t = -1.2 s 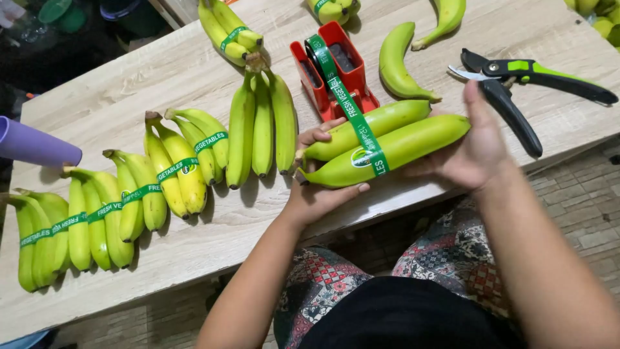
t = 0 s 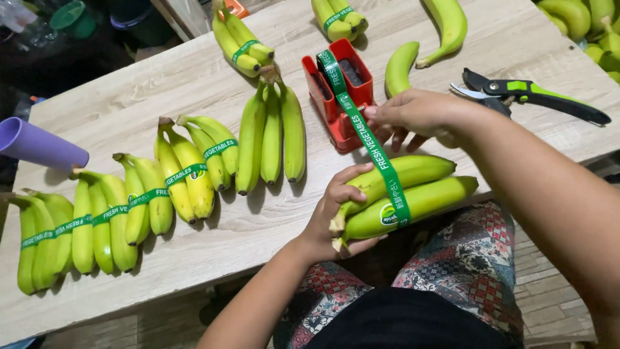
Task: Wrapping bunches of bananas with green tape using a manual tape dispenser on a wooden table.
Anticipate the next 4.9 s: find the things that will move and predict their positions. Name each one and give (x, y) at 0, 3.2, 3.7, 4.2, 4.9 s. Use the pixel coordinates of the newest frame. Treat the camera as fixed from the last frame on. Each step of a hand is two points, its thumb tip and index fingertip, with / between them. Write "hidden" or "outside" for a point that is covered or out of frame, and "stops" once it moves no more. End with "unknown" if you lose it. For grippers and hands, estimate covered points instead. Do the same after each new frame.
pair of green bananas with sticker: (399, 197) (451, 307) (455, 320) (450, 185) (444, 19)
right hand: (369, 114)/(367, 135) (426, 278)/(428, 288) (420, 306)/(430, 308) (433, 266)/(409, 266) (455, 64)/(450, 48)

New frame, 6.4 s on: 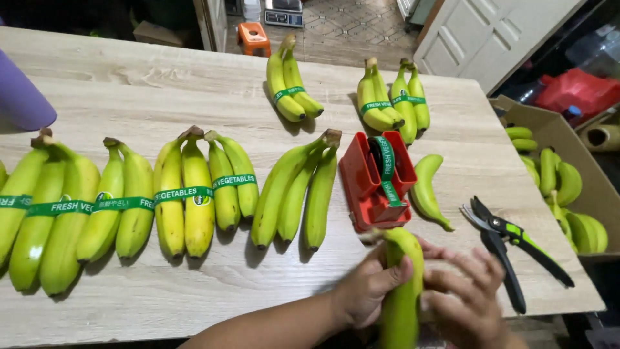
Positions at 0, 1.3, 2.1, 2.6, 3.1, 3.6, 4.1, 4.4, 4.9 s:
long green banana: (403, 286) (388, 301) (452, 314) (422, 285) (418, 283) (421, 287) (409, 282) (415, 291) (418, 289)
short curved green banana: (424, 192) (404, 270) (400, 262) (383, 249) (381, 247) (384, 249) (386, 247) (389, 249) (396, 245)
left hand: (412, 265)/(428, 250) (412, 261)/(399, 248) (394, 308)/(393, 245) (390, 295)/(370, 246) (389, 305)/(379, 246) (382, 315)/(384, 254) (377, 302)/(378, 254) (377, 301)/(378, 251) (380, 294)/(379, 248)
right hand: (444, 294)/(437, 287) (401, 307)/(422, 254) (441, 309)/(397, 248) (412, 295)/(412, 241) (408, 295)/(407, 237) (407, 295)/(408, 240) (406, 277)/(407, 230) (391, 186)/(387, 195) (489, 303)/(475, 308)

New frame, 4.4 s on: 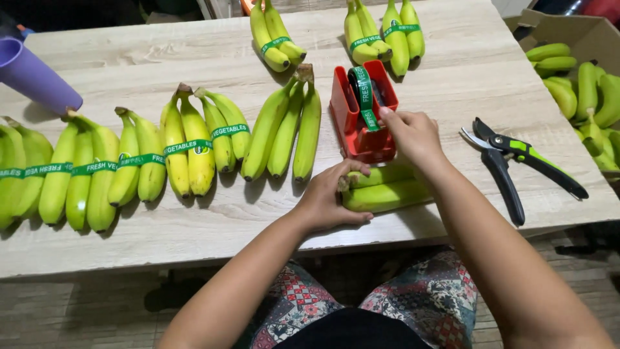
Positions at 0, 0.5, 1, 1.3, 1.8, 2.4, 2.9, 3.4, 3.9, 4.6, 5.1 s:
long green banana: (389, 197) (398, 192) (417, 203) (410, 194) (408, 171) (404, 199) (413, 206) (420, 209) (409, 210) (423, 225) (425, 236)
short curved green banana: (382, 175) (387, 172) (405, 181) (398, 173) (391, 151) (387, 178) (397, 184) (403, 188) (405, 187) (413, 203) (406, 221)
left hand: (369, 221)/(366, 175) (371, 214)/(366, 172) (384, 227)/(377, 182) (379, 224)/(371, 176) (383, 206)/(360, 144) (377, 231)/(362, 174) (384, 234)/(372, 175) (387, 239)/(372, 185) (388, 239)/(376, 190) (392, 250)/(393, 215) (398, 242)/(404, 244)
right hand: (379, 114)/(380, 126) (459, 197)/(448, 206) (482, 317)/(471, 315) (452, 315)/(449, 320) (391, 194)/(389, 193) (374, 180)/(363, 168) (420, 152)/(376, 171) (445, 152)/(399, 160) (382, 148)/(381, 155) (388, 163)/(390, 167) (389, 192)/(391, 196)

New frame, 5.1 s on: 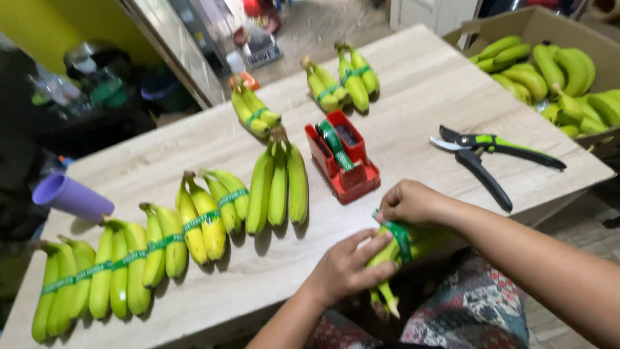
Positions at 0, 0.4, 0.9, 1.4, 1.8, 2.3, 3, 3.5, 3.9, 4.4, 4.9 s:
long green banana: (412, 252) (439, 282) (443, 240) (427, 39) (381, 68) stops
short curved green banana: (389, 242) (409, 230) (437, 212) (428, 11) (387, 54) (391, 57) stops
bunch of green bananas with brown crown: (268, 186) (268, 186) (268, 186) (268, 186) (268, 186) (268, 186) (285, 209) (278, 251) (285, 236) (309, 254) (308, 258)
single green banana: (297, 184) (297, 184) (297, 184) (297, 184) (297, 184) (297, 184) (310, 189) (326, 239) (330, 237) (341, 239) (328, 225)
black and green pruning shears: (473, 148) (473, 148) (473, 148) (473, 148) (473, 148) (473, 148) (444, 178) (370, 210) (383, 200) (371, 217) (354, 220)
left hand: (390, 263)/(391, 265) (416, 306)/(413, 307) (403, 261)/(408, 221) (419, 248)/(431, 231) (362, 196)/(359, 187) (269, 173)/(242, 150) (280, 173)/(272, 159) (297, 204)/(302, 195) (319, 193)/(331, 179) (324, 200)/(313, 201) (318, 208)/(307, 203)
right hand: (377, 218)/(380, 221) (411, 258)/(406, 245) (486, 262)/(443, 185) (429, 80)/(446, 30) (387, 77)/(401, 66) (465, 160)/(476, 110) (495, 234)/(439, 203) (404, 268)/(387, 197) (420, 254)/(400, 187) (435, 245)/(373, 248) (404, 248)/(356, 260)

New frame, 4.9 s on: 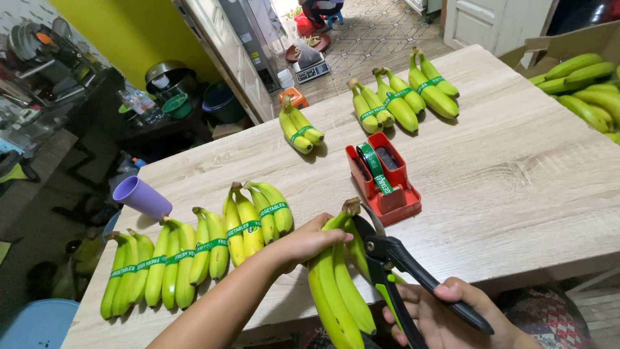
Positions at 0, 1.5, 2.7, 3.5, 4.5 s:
bunch of green bananas with brown crown: (337, 286) (276, 253) (384, 264) (406, 247) (401, 244)
single green banana: (359, 254) (380, 262) (450, 184) (465, 180) (465, 180)
black and green pruning shears: (385, 257) (484, 204) (533, 171) stops
left hand: (350, 238)/(340, 229) (279, 215)/(288, 201) (347, 229)/(343, 222) (392, 265)/(367, 234) (402, 264)/(363, 235)
right hand: (439, 292)/(386, 296) (495, 257)/(483, 212) (476, 210)/(471, 180) (449, 232)/(435, 221) (381, 182)/(385, 184)

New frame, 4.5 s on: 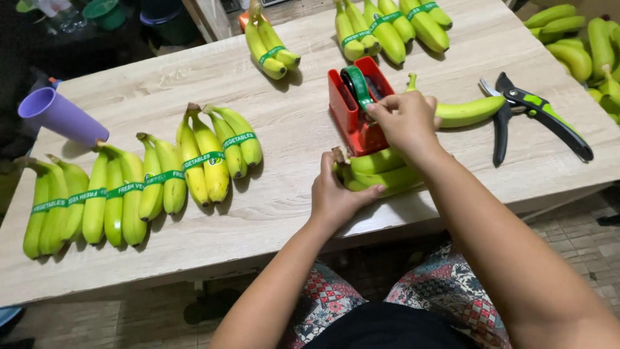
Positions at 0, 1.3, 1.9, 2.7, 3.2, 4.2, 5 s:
bunch of green bananas with brown crown: (386, 172) (417, 164) (411, 159) (409, 168) (424, 178) (416, 187) (417, 203)
left hand: (383, 192)/(343, 164) (403, 189)/(361, 160) (403, 190)/(355, 154) (396, 195)/(358, 162) (405, 210)/(368, 172) (412, 213)/(385, 183) (416, 227)/(405, 214)
right hand: (368, 107)/(370, 111) (422, 245)/(419, 255) (405, 180)/(391, 185) (434, 149)/(386, 160) (477, 114)/(421, 130) (397, 141)/(398, 147) (408, 157)/(410, 161)

